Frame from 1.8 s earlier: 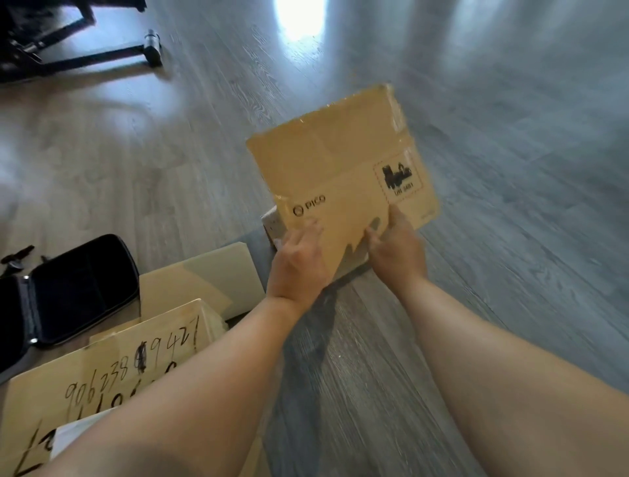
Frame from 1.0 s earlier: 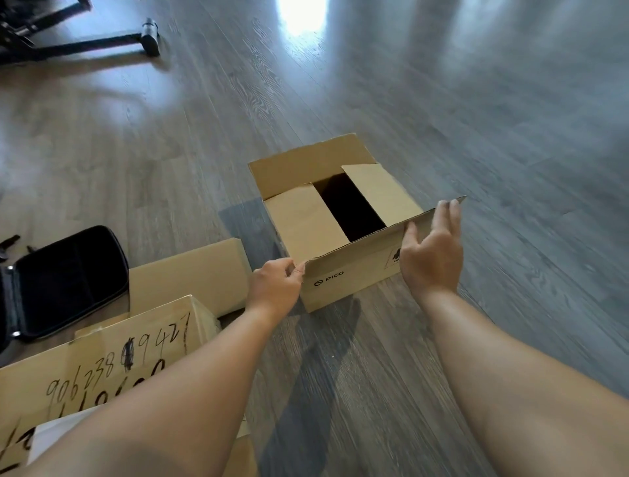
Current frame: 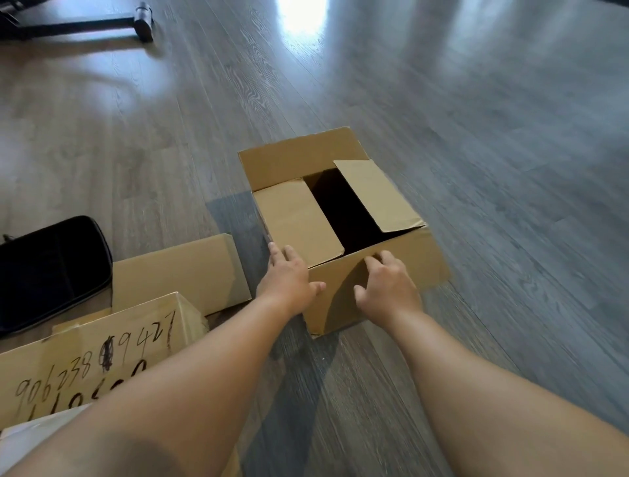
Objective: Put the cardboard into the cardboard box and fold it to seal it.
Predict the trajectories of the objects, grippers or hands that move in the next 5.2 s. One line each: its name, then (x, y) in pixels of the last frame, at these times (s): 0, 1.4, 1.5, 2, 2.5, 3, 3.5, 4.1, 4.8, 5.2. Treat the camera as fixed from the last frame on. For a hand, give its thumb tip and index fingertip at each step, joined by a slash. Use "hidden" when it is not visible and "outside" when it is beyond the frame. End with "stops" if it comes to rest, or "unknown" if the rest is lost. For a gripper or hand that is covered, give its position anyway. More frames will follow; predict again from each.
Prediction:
PICO cardboard box: (336, 226) (365, 258) (361, 258) (362, 259) (399, 243) (411, 242) stops
flat cardboard sheet: (181, 275) (181, 275) (181, 275) (181, 275) (181, 275) (181, 275) (163, 275) (171, 271) (159, 163) (305, 189)
left hand: (321, 283)/(284, 242) (338, 278)/(334, 249) (320, 267)/(309, 235) (308, 268)/(270, 246) (319, 272)/(293, 245) (126, 282)/(122, 289) (124, 314)/(120, 307) (139, 305)/(132, 296) (107, 199)/(101, 187) (254, 217)/(253, 211)
right hand: (353, 286)/(364, 257) (411, 299)/(427, 286) (415, 297)/(431, 280) (390, 300)/(425, 281) (373, 277)/(397, 271) (217, 286)/(242, 259) (210, 295)/(226, 284) (230, 285)/(234, 281) (241, 196)/(252, 201) (362, 225)/(372, 221)

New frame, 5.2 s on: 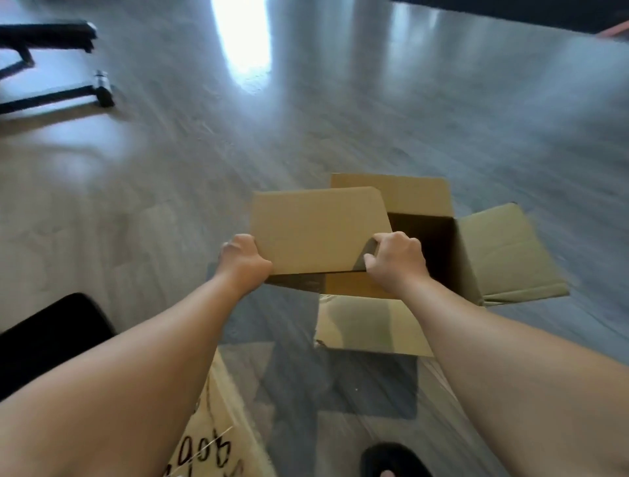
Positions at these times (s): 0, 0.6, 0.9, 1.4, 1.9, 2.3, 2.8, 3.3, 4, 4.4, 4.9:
PICO cardboard box: (423, 266) (423, 266) (423, 266) (385, 265) (381, 256) (386, 256) (386, 253) (385, 251) (374, 268) (392, 301) (398, 292)
flat cardboard sheet: (319, 231) (402, 255) (392, 273) (392, 273) (392, 273) hidden hidden hidden hidden hidden hidden
left hand: (268, 264)/(265, 258) (342, 283)/(336, 276) (334, 279)/(329, 281) (296, 275)/(273, 268) (325, 254)/(322, 236) (315, 298)/(341, 287) (312, 296)/(336, 283) (327, 269)/(328, 265) (331, 292)/(322, 258) (341, 307)/(340, 264) (344, 293)/(337, 257)
right hand: (372, 252)/(378, 246) (439, 287)/(450, 277) (451, 289)/(463, 284) (511, 298)/(527, 295) (468, 278)/(468, 258) (483, 312)/(453, 288) (501, 300)/(472, 286) (474, 281)/(473, 279) (457, 277)/(452, 280) (463, 267)/(479, 263) (470, 257)/(515, 219)

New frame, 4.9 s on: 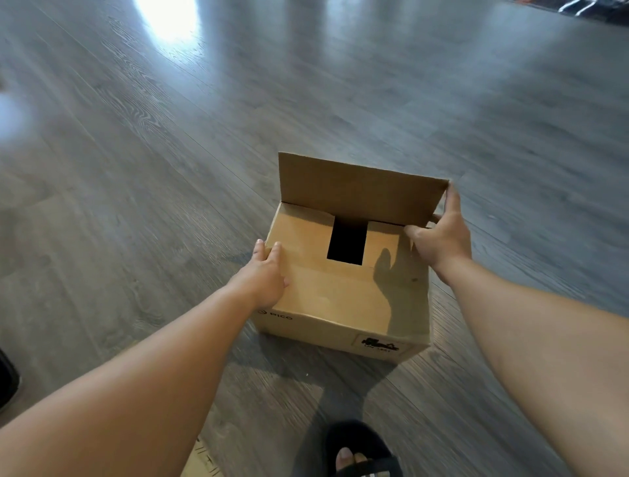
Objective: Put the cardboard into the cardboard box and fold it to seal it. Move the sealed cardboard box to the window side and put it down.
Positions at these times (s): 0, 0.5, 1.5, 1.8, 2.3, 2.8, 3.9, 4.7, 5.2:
PICO cardboard box: (349, 266) (346, 273) (204, 241) outside hidden hidden hidden hidden hidden
left hand: (284, 277)/(273, 239) (291, 271)/(274, 232) (136, 254)/(115, 235) outside unknown
right hand: (408, 226)/(448, 183) (394, 259)/(404, 244) (244, 223)/(254, 199) outside unknown

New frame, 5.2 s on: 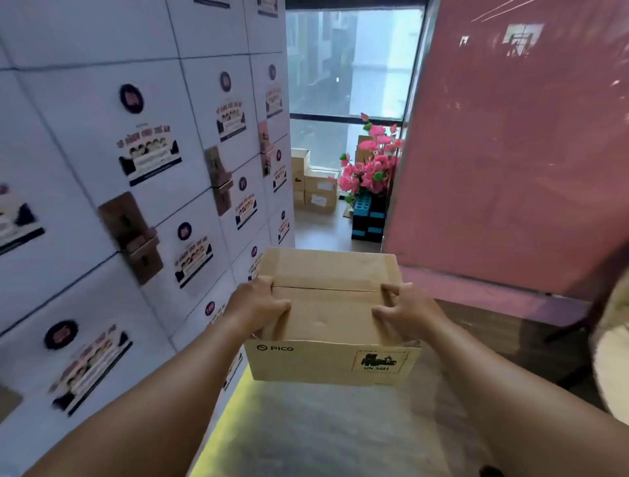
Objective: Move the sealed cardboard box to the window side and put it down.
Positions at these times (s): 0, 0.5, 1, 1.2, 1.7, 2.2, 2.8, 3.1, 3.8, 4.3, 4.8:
PICO cardboard box: (329, 315) (344, 216) (339, 170) (338, 158) (335, 139) (326, 129) (325, 141) (325, 152) stops
left hand: (291, 301)/(281, 292) (322, 204)/(314, 203) (321, 164)/(316, 164) (322, 151)/(317, 153) (322, 134)/(317, 135) (315, 124)/(311, 124) (313, 137)/(312, 136) (312, 148)/(312, 147) (317, 146)/(314, 149) (332, 122)/(329, 127) (347, 115)/(343, 119)
right hand: (369, 308)/(378, 284) (367, 207)/(373, 200) (356, 164)/(358, 161) (354, 150)/(356, 149) (348, 133)/(349, 132) (337, 125)/(338, 125) (335, 138)/(337, 138) (334, 150)/(336, 150) (334, 151)/(338, 152) (342, 123)/(346, 129) (353, 114)/(355, 121)

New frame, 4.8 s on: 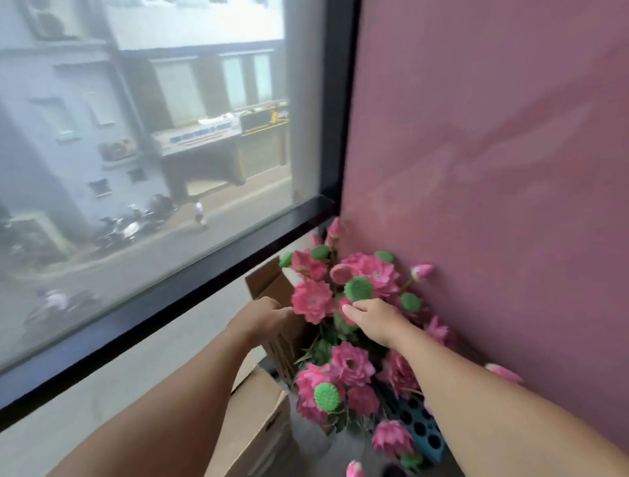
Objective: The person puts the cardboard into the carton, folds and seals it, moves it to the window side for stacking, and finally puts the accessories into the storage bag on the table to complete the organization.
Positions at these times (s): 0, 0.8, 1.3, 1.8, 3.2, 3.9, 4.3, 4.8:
left hand: (292, 308)/(280, 324) outside outside unknown
right hand: (341, 304)/(345, 312) outside outside unknown

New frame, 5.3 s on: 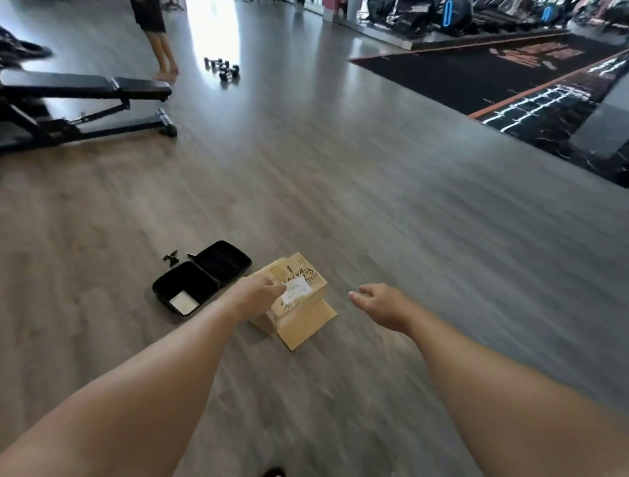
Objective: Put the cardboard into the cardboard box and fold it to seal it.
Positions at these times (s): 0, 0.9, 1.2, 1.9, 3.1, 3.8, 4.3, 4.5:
cardboard box with handwritten numbers and label: (291, 293) (291, 293) (291, 293) (290, 283) (317, 263) (336, 255) (332, 267) (334, 269)
left hand: (283, 283)/(278, 295) (290, 291)/(288, 302) (274, 304)/(274, 314) (271, 289)/(273, 289) (309, 272)/(311, 274) (332, 279)/(327, 274) (336, 287)/(322, 280) (330, 289)/(314, 273)
right hand: (347, 290)/(358, 285) (322, 277)/(324, 273) (314, 290)/(319, 279) (312, 285)/(319, 274) (334, 269)/(342, 256) (362, 271)/(366, 269) (361, 283)/(358, 278) (364, 277)/(359, 276)

